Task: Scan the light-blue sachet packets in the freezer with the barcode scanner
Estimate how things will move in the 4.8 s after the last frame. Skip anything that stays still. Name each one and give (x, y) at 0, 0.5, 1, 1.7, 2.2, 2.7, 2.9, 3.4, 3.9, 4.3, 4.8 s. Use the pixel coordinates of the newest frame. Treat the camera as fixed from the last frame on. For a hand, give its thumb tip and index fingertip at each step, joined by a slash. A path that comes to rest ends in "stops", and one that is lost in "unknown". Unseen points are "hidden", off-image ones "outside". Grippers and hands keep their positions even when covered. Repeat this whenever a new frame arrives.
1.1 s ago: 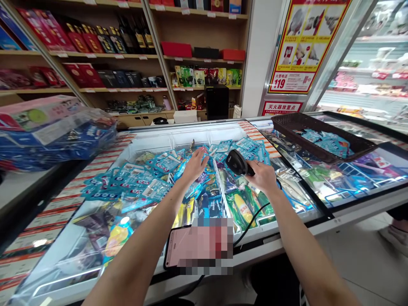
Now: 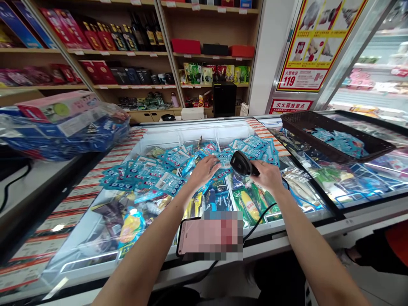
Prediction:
black corded barcode scanner: (243, 165) (242, 166) (241, 168) (236, 172) (236, 173) (238, 169) (239, 171) (238, 171) (238, 171) (238, 170) (233, 168)
light-blue sachet packet: (207, 153) (207, 153) (208, 154) (208, 154) (209, 154) (194, 154) (184, 156) hidden hidden hidden hidden
light-blue sachet packet: hidden hidden hidden hidden hidden (216, 174) (216, 174) (214, 172) (207, 161) stops
left hand: (219, 166)/(220, 161) (219, 167)/(219, 163) (213, 162)/(207, 150) (209, 160)/(206, 150) (209, 160)/(207, 149) (196, 158)/(191, 146) (188, 163)/(184, 151) (217, 175)/(205, 170) (208, 168)/(202, 153) (198, 162)/(198, 151) (198, 162)/(200, 154)
right hand: (252, 172)/(249, 164) (251, 173)/(249, 164) (250, 174)/(247, 166) (244, 180)/(243, 170) (245, 179)/(243, 170) (249, 177)/(246, 169) (249, 177)/(246, 169) (249, 178)/(245, 169) (249, 179)/(245, 169) (249, 178)/(245, 169) (244, 175)/(241, 166)

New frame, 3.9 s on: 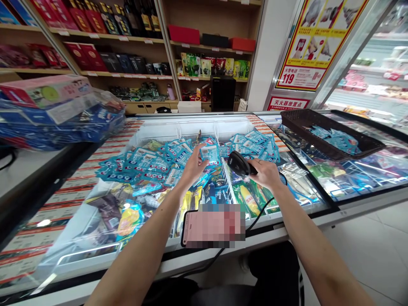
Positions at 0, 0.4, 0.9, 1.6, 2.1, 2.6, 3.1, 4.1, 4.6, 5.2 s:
black corded barcode scanner: (240, 164) (241, 164) (236, 161) (231, 166) (230, 167) (229, 167) (232, 165) (233, 157) stops
left hand: (211, 160)/(205, 145) (201, 154)/(201, 143) (201, 154)/(202, 146) (200, 154)/(204, 146) (202, 154)/(206, 147) (201, 154)/(206, 147) (196, 153)/(197, 145) (210, 162)/(210, 158) (216, 160)/(216, 153) (222, 155)/(220, 147)
right hand: (251, 172)/(247, 162) (251, 171)/(248, 162) (247, 168)/(245, 159) (242, 172)/(238, 163) (240, 173)/(237, 164) (239, 174)/(237, 165) (241, 172)/(239, 163) (242, 165)/(240, 153) stops

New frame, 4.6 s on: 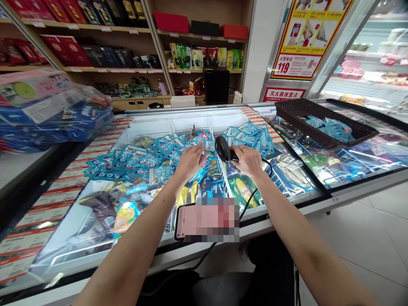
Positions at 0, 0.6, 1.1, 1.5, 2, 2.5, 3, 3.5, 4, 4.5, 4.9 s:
black corded barcode scanner: (225, 150) (226, 148) (229, 148) (228, 150) (227, 153) (227, 155) (223, 158) stops
light-blue sachet packet: (207, 146) (209, 145) (209, 146) (205, 143) (200, 138) (201, 146) (201, 147) (201, 149) (202, 147) (199, 144) (200, 144)
left hand: (207, 155)/(208, 148) (214, 149)/(212, 141) (212, 151)/(208, 139) (203, 143)/(201, 138) (202, 143)/(193, 134) (201, 152)/(196, 148) (199, 152)/(196, 151) (200, 152)/(196, 152) (199, 152)/(196, 151) (196, 150)/(191, 146) (197, 151)/(193, 146)
right hand: (234, 158)/(233, 147) (235, 156)/(233, 146) (238, 155)/(236, 146) (238, 157)/(235, 148) (236, 159)/(233, 150) (235, 160)/(233, 152) (232, 163)/(230, 156) stops

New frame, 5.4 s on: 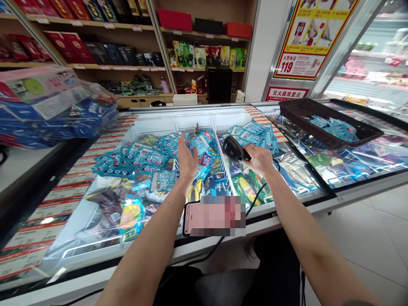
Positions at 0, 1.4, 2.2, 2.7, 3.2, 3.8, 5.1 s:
black corded barcode scanner: (235, 150) (243, 144) (264, 132) (243, 141) (254, 135) (253, 132) (228, 141)
pile of light-blue sachet packets: (254, 137) (254, 137) (246, 141) (226, 150) (228, 149) (231, 151) (225, 158)
left hand: (197, 147)/(186, 134) (183, 155)/(190, 153) (246, 138)/(241, 131) (225, 150)/(223, 140) (207, 151)/(207, 143) (193, 165)/(193, 152) (222, 179)/(221, 151)
right hand: (244, 157)/(242, 149) (250, 153)/(249, 143) (262, 134)/(260, 131) (240, 145)/(240, 140) (250, 139)/(246, 138) (249, 134)/(250, 136) (232, 150)/(235, 147)

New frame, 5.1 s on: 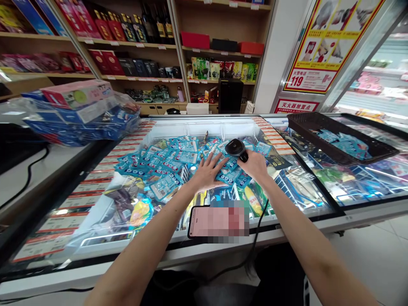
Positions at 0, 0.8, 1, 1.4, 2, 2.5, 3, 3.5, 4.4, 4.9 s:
black corded barcode scanner: (237, 150) (235, 153) (234, 153) (232, 153) (225, 159) (222, 162) (226, 159) (229, 158) (237, 150) (235, 151)
light-blue sachet packet: hidden (213, 158) (211, 155) (199, 145) (197, 152) (200, 153) (196, 152) (191, 153) hidden hidden
left hand: (229, 186)/(229, 159) (218, 162)/(211, 154) (214, 159)/(208, 152) (198, 148)/(192, 141) (193, 149)/(188, 141) (196, 151)/(195, 144) (192, 150)/(194, 145) (196, 159)/(201, 157) (195, 158)/(200, 156) (219, 160)/(215, 154)
right hand: (240, 159)/(243, 156) (242, 162)/(242, 154) (241, 163)/(241, 155) (239, 162)/(239, 155) (233, 167)/(232, 159) (232, 169)/(231, 162) (233, 167)/(233, 160) (236, 166)/(236, 159) (243, 160)/(245, 154) (242, 161)/(244, 154)

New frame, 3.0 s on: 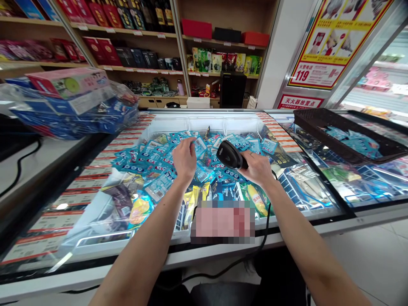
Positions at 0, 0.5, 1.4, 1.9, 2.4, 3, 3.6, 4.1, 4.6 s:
black corded barcode scanner: (231, 156) (234, 155) (243, 146) (241, 147) (241, 148) (241, 148) (231, 157) stops
light-blue sachet packet: hidden hidden hidden (219, 157) (220, 157) (215, 155) (210, 153) (200, 145) (199, 148)
left hand: (195, 145)/(197, 140) (199, 155)/(204, 153) (197, 154)/(203, 152) (224, 157)/(219, 150) (225, 156)/(218, 151) unknown
right hand: (239, 164)/(239, 157) (242, 163)/(242, 156) (249, 157)/(251, 150) (248, 158)/(251, 151) (247, 159)/(249, 151) (247, 159)/(249, 152) (239, 167)/(239, 159) stops

